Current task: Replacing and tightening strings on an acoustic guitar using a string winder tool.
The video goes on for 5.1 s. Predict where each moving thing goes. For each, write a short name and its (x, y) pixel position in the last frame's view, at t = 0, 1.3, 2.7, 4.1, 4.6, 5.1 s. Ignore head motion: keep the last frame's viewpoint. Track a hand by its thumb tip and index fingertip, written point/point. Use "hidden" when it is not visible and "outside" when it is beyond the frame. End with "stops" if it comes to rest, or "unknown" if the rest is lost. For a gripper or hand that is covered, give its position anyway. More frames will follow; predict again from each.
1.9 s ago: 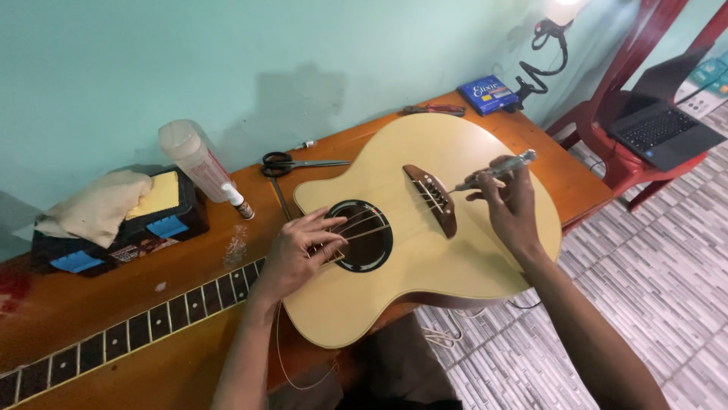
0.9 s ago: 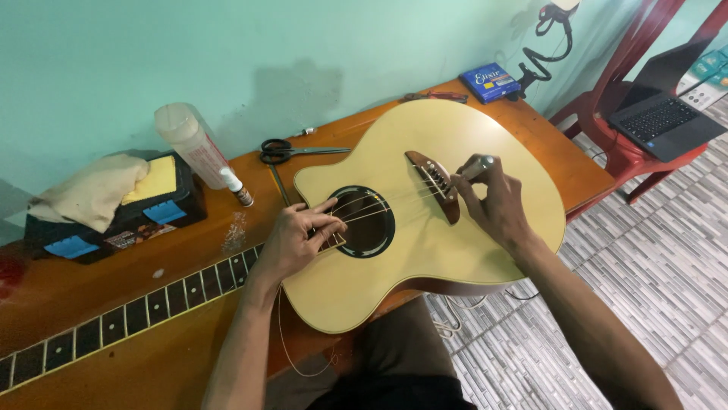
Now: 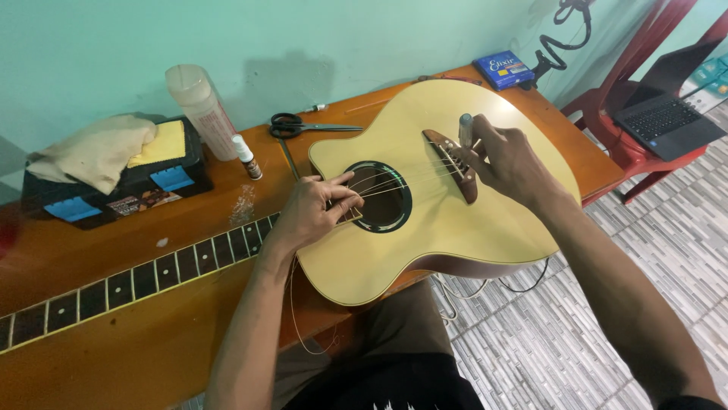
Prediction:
clear-handled screwdriver: (465, 132) (413, 179) (461, 131) (405, 188) (493, 130) (477, 140)
right hand: (458, 150)/(470, 140) (438, 185)/(428, 172) (455, 150)/(464, 145) (429, 185)/(431, 183) (487, 146)/(491, 135) (469, 165)/(473, 159)

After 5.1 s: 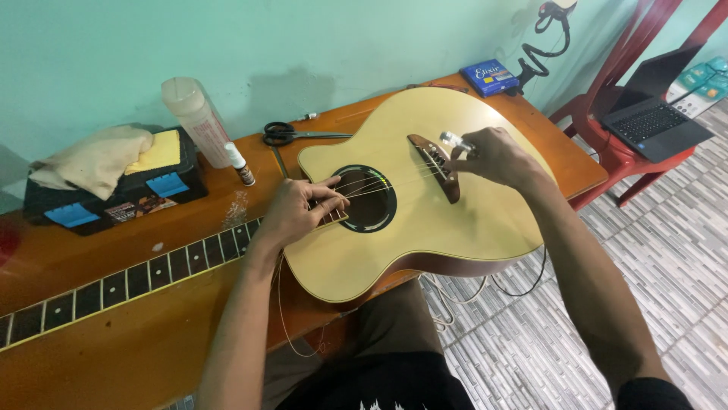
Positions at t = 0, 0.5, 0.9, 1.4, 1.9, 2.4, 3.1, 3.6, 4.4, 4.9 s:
clear-handled screwdriver: (457, 143) (443, 166) (442, 172) (445, 168) (440, 174) (457, 158) (459, 145) (401, 133) (344, 156) (338, 159)
black bridge pin: hidden hidden hidden hidden hidden hidden hidden (382, 147) (327, 150) (321, 157)
left hand: (341, 201)/(345, 215) (342, 200)/(346, 214) (342, 199)/(348, 210) (342, 199)/(348, 209) (340, 199)/(345, 210) (344, 198)/(347, 208) (343, 199)/(346, 203) (326, 211)/(332, 208) (266, 184)/(265, 173) (238, 163)/(235, 152)
right hand: (450, 167)/(455, 162) (453, 172)/(454, 171) (443, 178)/(454, 164) (456, 173)/(461, 167) (454, 175)/(467, 168) (457, 173)/(475, 171) (453, 158)/(456, 171) (393, 141)/(388, 150) (340, 157)/(334, 149) (337, 164)/(326, 156)

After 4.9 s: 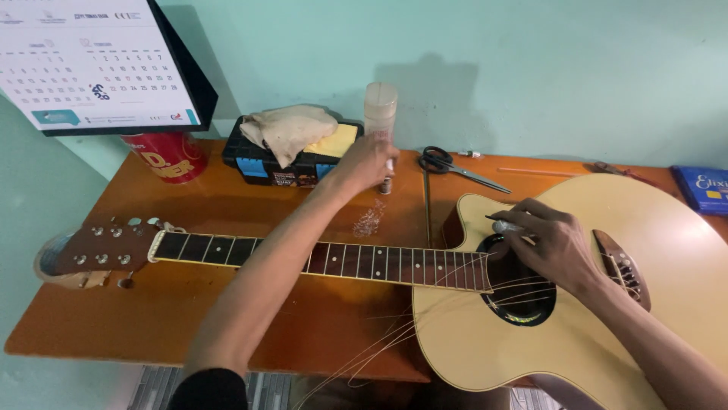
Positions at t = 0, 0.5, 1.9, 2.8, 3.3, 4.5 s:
clear-handled screwdriver: (510, 228) (458, 180) (458, 66) (674, 307) (656, 308) outside
small white-capped spray bottle: (387, 177) (371, 175) (370, 169) (368, 175) stops
black bridge pin: (490, 216) hidden (399, 185) stops
thin bronze guitar string: hidden hidden hidden (676, 315) (720, 322) (513, 377)
left hand: (389, 175)/(392, 165) (374, 175)/(377, 167) (387, 161)/(383, 121) (567, 321)/(563, 305) (589, 292)/(627, 281) (259, 306)/(274, 318)
right hand: (505, 233)/(496, 219) (453, 185)/(456, 179) (452, 80)/(450, 85) (644, 307)/(650, 298) (647, 312)/(647, 296) (710, 275)/(698, 272)

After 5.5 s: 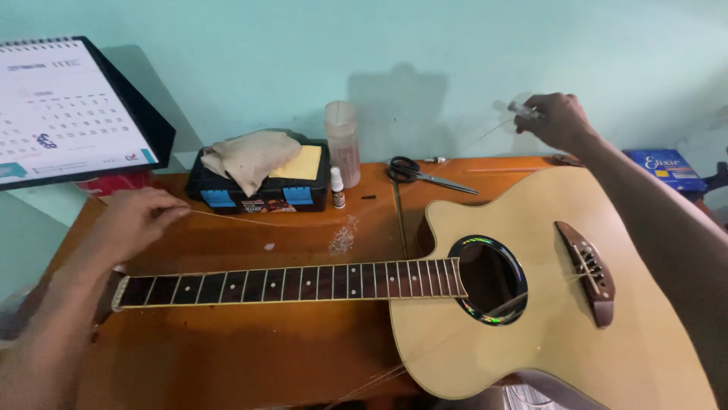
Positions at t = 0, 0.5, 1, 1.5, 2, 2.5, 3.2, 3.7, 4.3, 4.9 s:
clear-handled screwdriver: (524, 112) (498, 147) (500, 146) (670, 159) (722, 255) (693, 257) (669, 255) (613, 244) (590, 250) (614, 254)
thin bronze guitar string: (267, 222) (280, 222) (283, 249) stops
left hand: (181, 217)/(190, 211) (184, 236)/(184, 232) (186, 246)/(177, 227) (302, 216)/(291, 204) (566, 272)/(588, 276) (569, 262)/(572, 268) (572, 273)/(575, 272) (573, 272)/(577, 271) (560, 272)/(565, 272) (493, 275)/(500, 275)
right hand: (522, 120)/(519, 122) (501, 156)/(500, 159) (498, 156)/(499, 148) (662, 152)/(643, 187) (686, 253)/(697, 246) (656, 260)/(687, 237) (644, 260)/(667, 239) (610, 258)/(613, 248) (593, 262)/(595, 256) (597, 259)/(608, 258)

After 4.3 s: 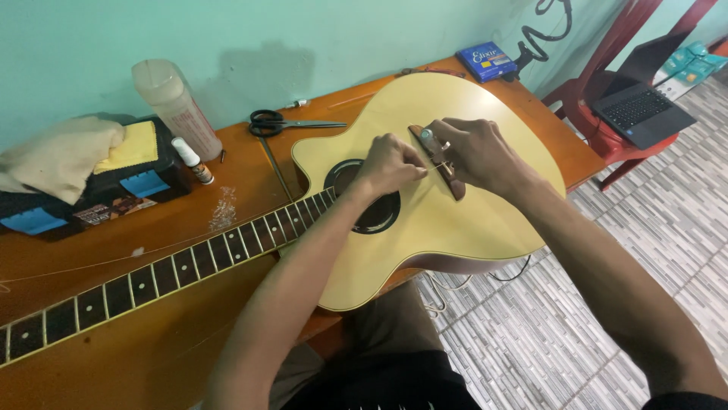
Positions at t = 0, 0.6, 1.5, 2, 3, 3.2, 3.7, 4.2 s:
clear-handled screwdriver: (431, 142) (447, 138) (410, 182) (393, 193) (466, 145) (459, 142) (450, 144) (463, 142)
thin bronze guitar string: hidden (379, 186) (366, 188) (368, 188) (361, 185) stops
left hand: (422, 171)/(426, 170) (368, 193)/(374, 191) (339, 213)/(341, 209) (336, 215)/(342, 212) (337, 209)/(339, 205) stops
right hand: (437, 151)/(435, 145) (437, 147)/(443, 143) (434, 177)/(405, 164) (414, 184)/(402, 178) (462, 165)/(465, 158) (460, 163)/(462, 154) (461, 161)/(459, 155) (460, 151)/(457, 143)

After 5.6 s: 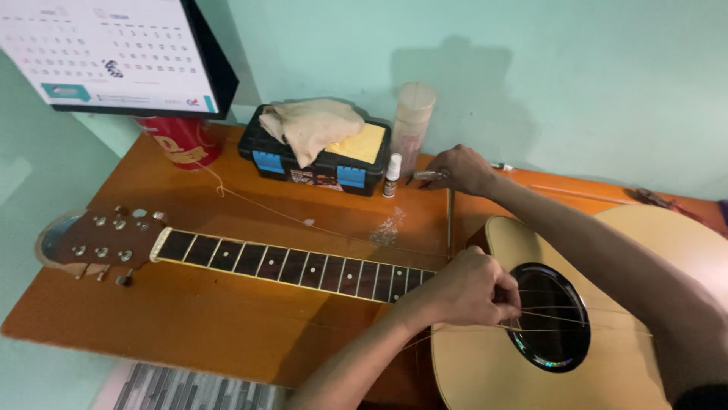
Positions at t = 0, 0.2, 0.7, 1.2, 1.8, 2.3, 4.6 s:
clear-handled screwdriver: (430, 175) (450, 163) outside (706, 345) (693, 351) outside (605, 177)
black bridge pin: (409, 180) (426, 185) stops
thin bronze guitar string: (548, 307) (551, 316) (557, 310) (567, 317) (568, 322) (560, 307) (280, 160)
left hand: (515, 315)/(511, 315) (520, 316)/(516, 314) (517, 315)/(525, 309) (534, 325)/(537, 317) (533, 330)/(535, 318) (537, 328)/(539, 317) (78, 117)/(62, 135)
right hand: (427, 188)/(425, 177) (442, 177)/(440, 163) (688, 328)/(699, 305) (686, 347)/(686, 341) (699, 365)/(694, 340) (707, 337)/(709, 318) (603, 180)/(600, 171)

